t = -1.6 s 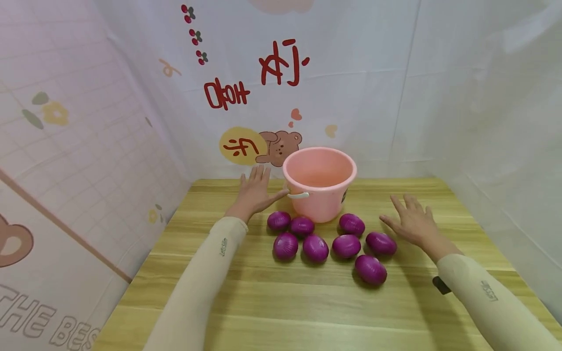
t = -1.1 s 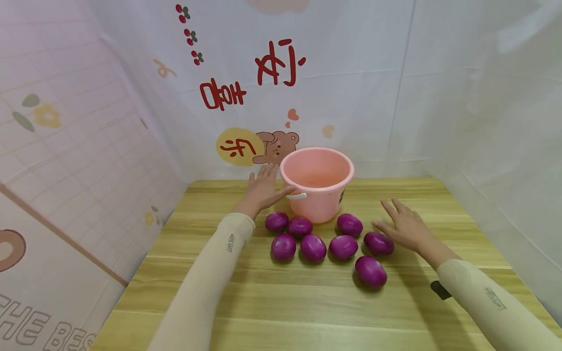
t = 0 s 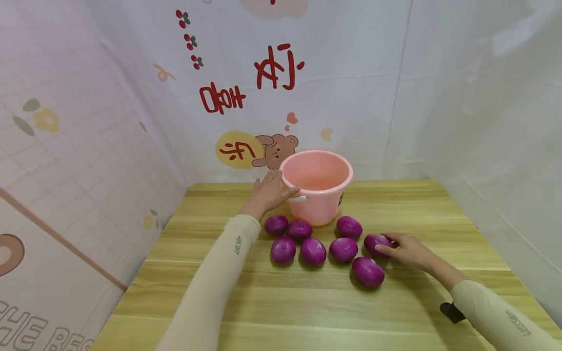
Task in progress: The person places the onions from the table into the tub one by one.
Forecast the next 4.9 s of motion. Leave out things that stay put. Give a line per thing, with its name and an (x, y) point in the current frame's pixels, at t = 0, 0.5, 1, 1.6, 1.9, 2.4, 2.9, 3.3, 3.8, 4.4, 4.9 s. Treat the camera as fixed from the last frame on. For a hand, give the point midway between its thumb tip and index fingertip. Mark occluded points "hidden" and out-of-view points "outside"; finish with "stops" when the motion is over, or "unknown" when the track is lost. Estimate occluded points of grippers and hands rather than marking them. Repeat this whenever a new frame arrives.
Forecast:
purple onion: (378, 246) (375, 238) (372, 204) (359, 172) (346, 165) (329, 166) hidden hidden hidden hidden hidden
left hand: (290, 178) (290, 179) (291, 180) (295, 184) (295, 187) stops
right hand: (382, 242) (378, 234) (375, 201) (360, 172) (347, 167) (328, 164) (326, 166) (327, 166) (334, 172) (351, 193) (367, 242)

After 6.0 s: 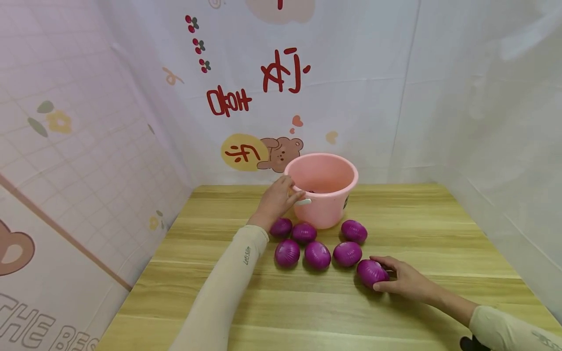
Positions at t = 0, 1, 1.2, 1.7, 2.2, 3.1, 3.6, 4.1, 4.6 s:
purple onion: (372, 275) (362, 203) (355, 186) (335, 169) (332, 169) hidden hidden hidden hidden
right hand: (375, 272) (365, 201) (358, 184) (335, 165) (331, 165) (333, 165) (336, 165) (348, 172) (367, 196)

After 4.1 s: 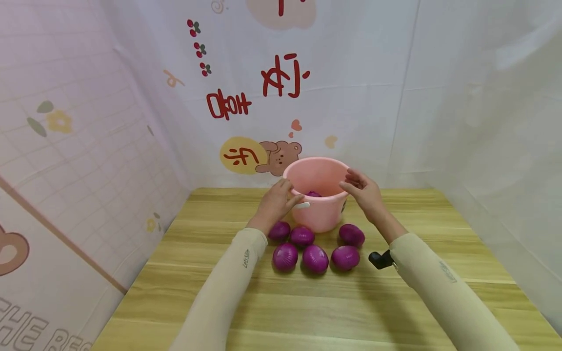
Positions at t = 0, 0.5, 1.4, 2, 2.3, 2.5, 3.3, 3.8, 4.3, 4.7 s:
purple onion: (351, 235) (351, 235) (351, 235) (354, 232) (356, 227) (357, 223) (369, 195) (348, 172) (331, 170) (303, 192)
right hand: (346, 176) (364, 200) (357, 233) (360, 230) (362, 225) (363, 222) (375, 192) (353, 169) (336, 167) (337, 169)

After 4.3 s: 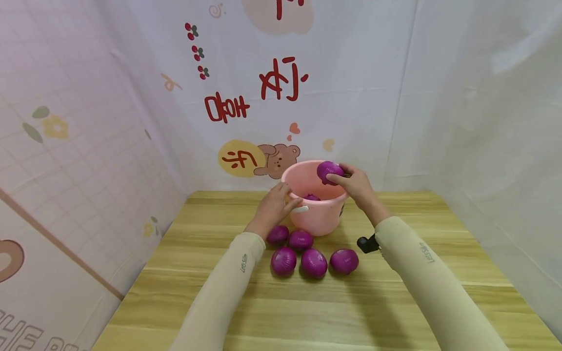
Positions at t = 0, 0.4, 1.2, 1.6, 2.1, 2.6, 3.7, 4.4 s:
purple onion: (330, 173) (301, 195) hidden hidden hidden hidden hidden hidden
purple onion: (344, 261) (344, 261) (344, 261) (344, 261) (344, 261) (344, 261) (345, 263) (345, 247)
right hand: (334, 170) (335, 172) (337, 173) (345, 175) (352, 186) (354, 213) (348, 259) (350, 244)

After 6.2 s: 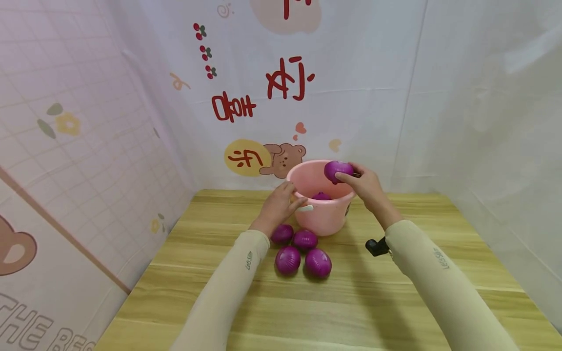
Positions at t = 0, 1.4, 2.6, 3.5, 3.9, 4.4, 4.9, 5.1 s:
purple onion: (339, 172) (310, 194) stops
purple onion: (282, 234) (282, 234) (282, 234) (281, 236) (277, 227) (266, 194) (277, 174) (287, 171)
left hand: (302, 198) (301, 197) (271, 222) (281, 232) (278, 224) (265, 192) (279, 172) (289, 167)
right hand: (342, 169) (339, 172) (340, 197) stops

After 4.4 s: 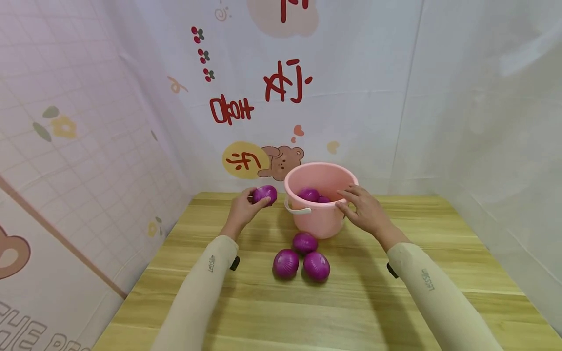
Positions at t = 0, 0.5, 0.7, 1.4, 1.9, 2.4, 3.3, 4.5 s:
purple onion: (264, 196) (276, 176) (286, 173) (308, 176) (310, 195) stops
left hand: (264, 194) (278, 174) (288, 169) (312, 175) (313, 176) (301, 175) (274, 218) (286, 262)

